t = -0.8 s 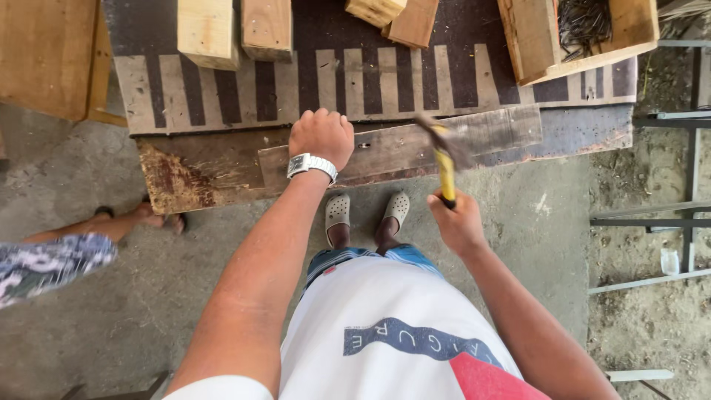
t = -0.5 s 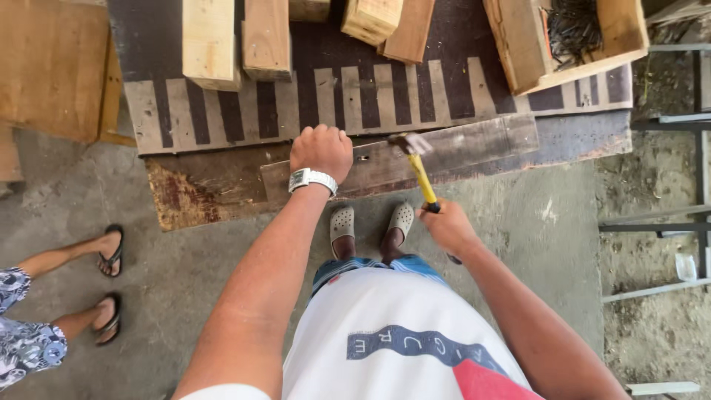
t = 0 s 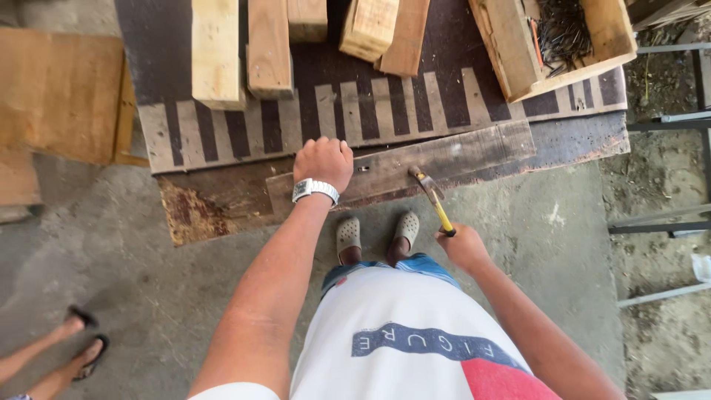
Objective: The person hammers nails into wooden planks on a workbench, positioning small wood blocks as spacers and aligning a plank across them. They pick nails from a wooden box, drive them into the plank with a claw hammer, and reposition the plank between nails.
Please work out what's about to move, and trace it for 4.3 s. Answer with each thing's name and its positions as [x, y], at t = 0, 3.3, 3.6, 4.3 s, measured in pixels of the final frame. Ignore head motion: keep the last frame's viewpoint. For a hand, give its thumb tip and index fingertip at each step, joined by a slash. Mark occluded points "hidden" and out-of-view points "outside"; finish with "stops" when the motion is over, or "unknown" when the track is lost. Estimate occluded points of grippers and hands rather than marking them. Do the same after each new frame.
yellow and black claw hammer: [437, 206] [282, 107] [394, 118] [409, 123]
weathered grey plank: [400, 169] outside outside outside
left hand: [346, 142]/[338, 153] outside [175, 110]/[167, 104] [291, 359]/[288, 359]
right hand: [430, 231]/[435, 233] [348, 96]/[337, 74] [400, 138]/[407, 144] [387, 125]/[383, 114]

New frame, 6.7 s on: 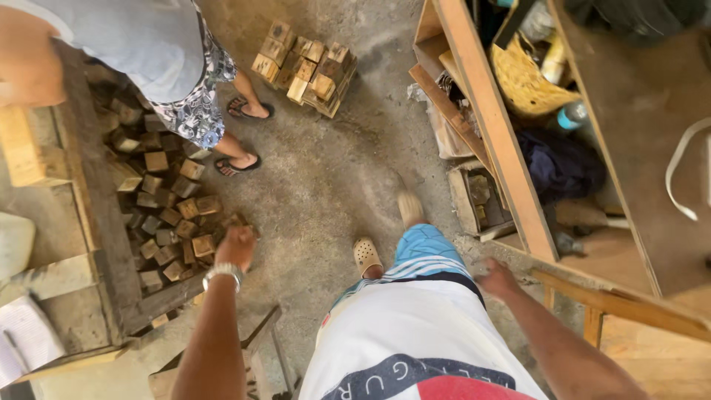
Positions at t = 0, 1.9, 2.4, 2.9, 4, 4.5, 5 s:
pale yellow wood block: hidden hidden [331, 112] [365, 250] outside outside outside
grey-brown square wood block: hidden hidden [349, 107] [395, 263] outside outside outside

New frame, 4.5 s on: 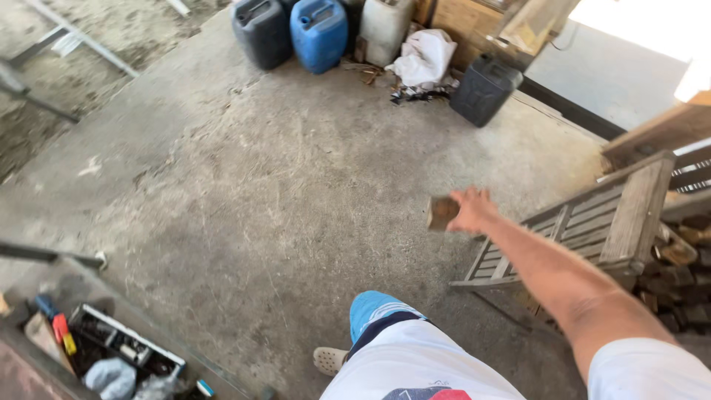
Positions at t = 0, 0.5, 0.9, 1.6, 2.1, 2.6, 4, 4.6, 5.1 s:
grey-brown square wood block: [441, 213] [331, 109] [13, 355] outside outside outside outside hidden hidden
right hand: [442, 232]/[444, 189] [334, 131]/[339, 91] [49, 331]/outside outside outside outside outside outside outside

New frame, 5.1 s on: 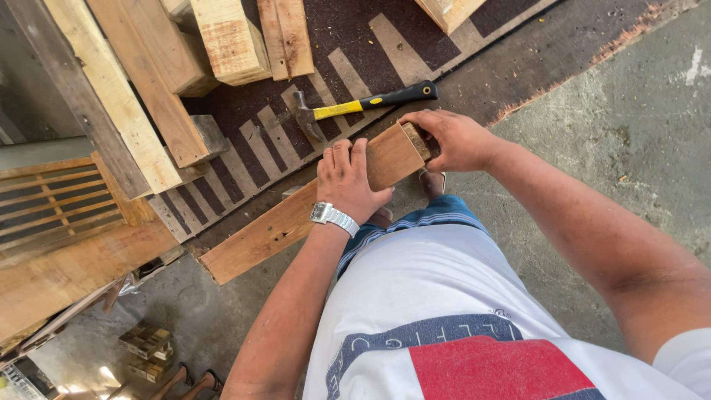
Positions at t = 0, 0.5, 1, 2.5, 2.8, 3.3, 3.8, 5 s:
yellow and black claw hammer: [359, 106] [359, 106] [359, 106] [359, 106] [359, 106] [359, 106] [359, 106] [347, 68]
left hand: [389, 193]/[362, 141] [400, 183]/[372, 130] [402, 185]/[374, 132] [407, 185]/[381, 132] [405, 187]/[380, 134] [409, 187]/[383, 134] [410, 187]/[385, 134] [330, 207]/[333, 193]
right hand: [424, 168]/[399, 118] [425, 164]/[398, 113] [422, 167]/[395, 115] [424, 169]/[403, 120] [427, 170]/[403, 119] [427, 171]/[403, 121] [426, 171]/[406, 120] [388, 76]/[375, 59]

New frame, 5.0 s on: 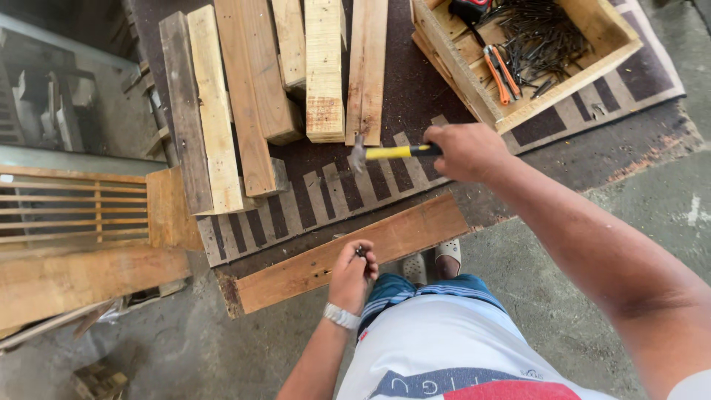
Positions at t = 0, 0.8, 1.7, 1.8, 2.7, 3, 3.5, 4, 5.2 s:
yellow and black claw hammer: [404, 151] [538, 305] [489, 311] [486, 308] [532, 239] [511, 211] stops
reddish-brown plank: [351, 253] [351, 253] [351, 253] [351, 253] [351, 253] [354, 253] [216, 216] [176, 313] [205, 319]
small bunch of nails: [360, 252] [407, 277] [428, 212] [428, 214] [380, 247] hidden hidden hidden hidden
left hand: [366, 259]/[372, 247] [400, 281]/[408, 272] [432, 217]/[431, 215] [432, 219]/[431, 217] [385, 248]/[386, 245] [381, 278]/[357, 233] [268, 271]/[241, 240] [159, 357]/[144, 313] [138, 357]/[149, 313]
right hand: [441, 161]/[432, 148] [517, 356]/[520, 349] [518, 336]/[525, 325] [517, 330]/[525, 318] [556, 276]/[556, 247] [536, 245]/[529, 207] [485, 258]/[487, 226] [440, 228]/[445, 208] [478, 252]/[455, 203]

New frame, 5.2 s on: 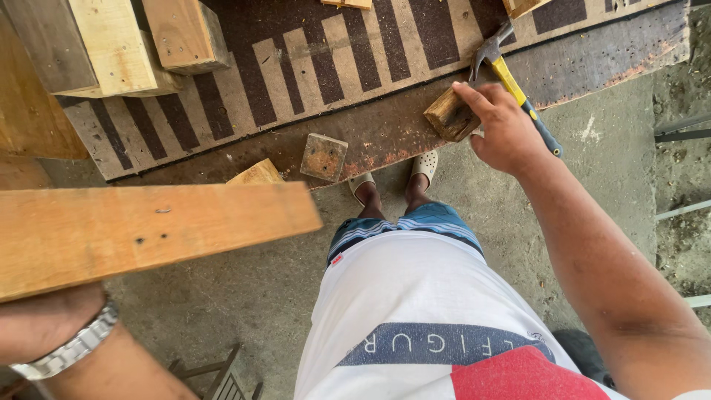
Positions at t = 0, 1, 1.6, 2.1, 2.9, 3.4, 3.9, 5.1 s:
reddish-brown plank: [122, 233] [314, 163] [320, 177] [331, 164] [337, 139] [232, 96] [208, 142] [210, 165]
pale yellow wood block: [257, 174] [257, 174] [257, 174] [257, 174] [257, 174] [257, 174] [257, 174] [303, 175]
grey-brown square wood block: [323, 157] [323, 157] [323, 157] [323, 157] [323, 157] [323, 157] [298, 163] [346, 151]
left hand: [12, 302]/[9, 229] [273, 196]/[273, 189] [269, 209]/[275, 223] [335, 207]/[308, 147] [311, 193]/[281, 144] [254, 184]/[193, 150] [226, 202]/[164, 182] [313, 203]/[285, 155]
right hand: [478, 140]/[464, 78] [456, 158]/[456, 96] [467, 145]/[462, 120] [464, 134]/[472, 90] [465, 145]/[458, 76] [358, 186]/[349, 129] [316, 179]/[278, 140] [366, 173]/[337, 134]

